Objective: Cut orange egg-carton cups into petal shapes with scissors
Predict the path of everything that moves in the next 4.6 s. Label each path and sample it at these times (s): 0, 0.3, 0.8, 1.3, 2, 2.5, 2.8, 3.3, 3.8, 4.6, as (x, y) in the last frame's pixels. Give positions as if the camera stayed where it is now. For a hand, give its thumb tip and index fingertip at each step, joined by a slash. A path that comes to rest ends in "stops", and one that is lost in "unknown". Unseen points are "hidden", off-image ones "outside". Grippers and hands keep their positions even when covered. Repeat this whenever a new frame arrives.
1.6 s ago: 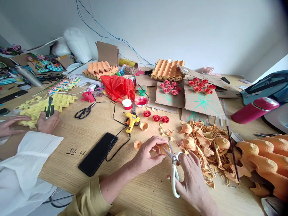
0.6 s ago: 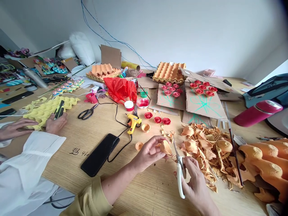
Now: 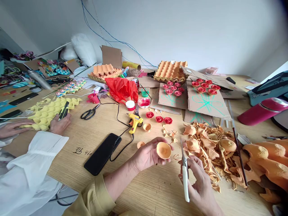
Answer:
white-handled scissors: (184, 166) (180, 164) (175, 164) (175, 164) (175, 166) (175, 166) (180, 163) (175, 164) (175, 164) (179, 165)
left hand: (159, 143)/(166, 143) (160, 143)/(164, 141) (166, 150)/(166, 143) (167, 152)/(167, 145) (166, 153)/(165, 141) (164, 151)/(163, 140) (161, 147)/(162, 141) (162, 145)/(161, 144) (164, 148)/(163, 147) (161, 146)/(165, 141)
right hand: (181, 172)/(182, 173) (178, 172)/(182, 175) (174, 173)/(177, 170) (173, 174)/(179, 176) (173, 176)/(181, 181) (173, 174)/(181, 181) (178, 169)/(182, 174) (174, 173)/(180, 174) (173, 174)/(181, 178) (177, 172)/(182, 179)

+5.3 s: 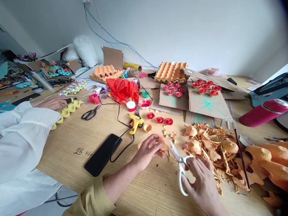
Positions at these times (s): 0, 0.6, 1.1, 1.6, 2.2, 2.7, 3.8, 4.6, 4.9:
white-handled scissors: (180, 163) (179, 162) (184, 160) (189, 162) (183, 164) (184, 163) (193, 159) (188, 162) (189, 161)
orange egg-carton cup: (163, 146) (165, 149) (167, 145) (166, 146) (161, 153) (166, 151) (163, 150) (165, 151) (151, 134)
left hand: (162, 144)/(163, 141) (165, 147)/(166, 145) (164, 149)/(166, 141) (163, 150)/(167, 137) (167, 155)/(170, 142) (172, 162)/(169, 151) (171, 160)/(168, 141) (171, 163)/(170, 145) (155, 143)/(155, 130)
right hand: (179, 171)/(185, 173) (180, 169)/(184, 170) (182, 167)/(187, 172) (184, 169)/(184, 168) (180, 173)/(179, 177) (181, 170)/(178, 173) (197, 165)/(184, 167) (187, 170)/(180, 173) (188, 170)/(181, 171)

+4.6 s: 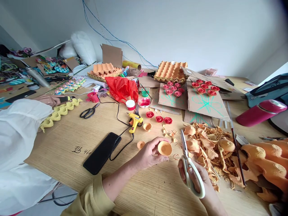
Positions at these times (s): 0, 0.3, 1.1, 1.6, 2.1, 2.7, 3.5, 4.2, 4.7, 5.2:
white-handled scissors: (187, 160) (188, 159) (184, 161) (186, 159) (188, 158) (187, 158) (169, 176) (167, 179) (168, 180) (181, 165)
orange egg-carton cup: (165, 149) (151, 132) (153, 159) (154, 161) (153, 162) (154, 159) (151, 168) (151, 175) (152, 175) (152, 161)
left hand: (171, 161)/(170, 144) (155, 141)/(155, 128) (152, 165)/(157, 154) (142, 159)/(146, 155) (153, 165)/(154, 159) (151, 163)/(154, 164) (151, 166)/(153, 164) (155, 175)/(153, 174) (154, 175)/(152, 174) (153, 167)/(155, 165)
right hand: (186, 167)/(179, 170) (187, 168)/(180, 169) (181, 169)/(178, 170) (183, 166)/(180, 167) (184, 163)/(181, 165) (183, 164)/(181, 167) (168, 185)/(172, 185) (168, 190)/(170, 185) (168, 187)/(172, 188) (176, 172)/(178, 174)

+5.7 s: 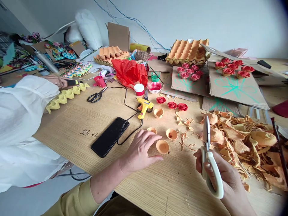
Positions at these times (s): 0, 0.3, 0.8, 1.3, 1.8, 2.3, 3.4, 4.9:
white-handled scissors: (207, 154) (207, 150) (205, 151) (195, 157) (188, 165) (187, 169) (186, 170) (203, 159)
orange egg-carton cup: (162, 147) (162, 147) (162, 147) (166, 147) (172, 148) (170, 152) (167, 153) (160, 140)
left hand: (164, 160)/(162, 139) (164, 160)/(162, 139) (156, 154)/(167, 140) (161, 152)/(162, 153) (172, 146)/(170, 145) (171, 150)/(167, 148) (170, 158)/(162, 150) (161, 155)/(159, 144)
right hand: (201, 163)/(195, 159) (203, 162)/(197, 163) (201, 160)/(197, 168) (192, 169)/(192, 171) (189, 181)/(186, 172) (183, 180)/(189, 182) (185, 179)/(193, 184) (196, 165)/(196, 168)

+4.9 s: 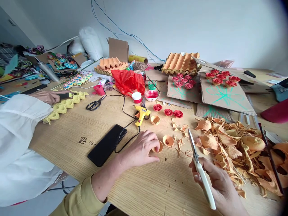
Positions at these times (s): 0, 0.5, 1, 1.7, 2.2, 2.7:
orange egg-carton cup: (158, 147) (159, 147) (158, 145) (159, 133) stops
left hand: (159, 162)/(156, 151) (155, 156)/(158, 138) (158, 156)/(159, 141) (159, 140)/(159, 128) (149, 143)/(150, 135) (159, 144)/(162, 138)
right hand: (192, 171)/(192, 175) (198, 172)/(195, 177) (193, 172)/(192, 177) (192, 171)/(190, 174) (191, 170)/(191, 176) (194, 169)/(193, 174)

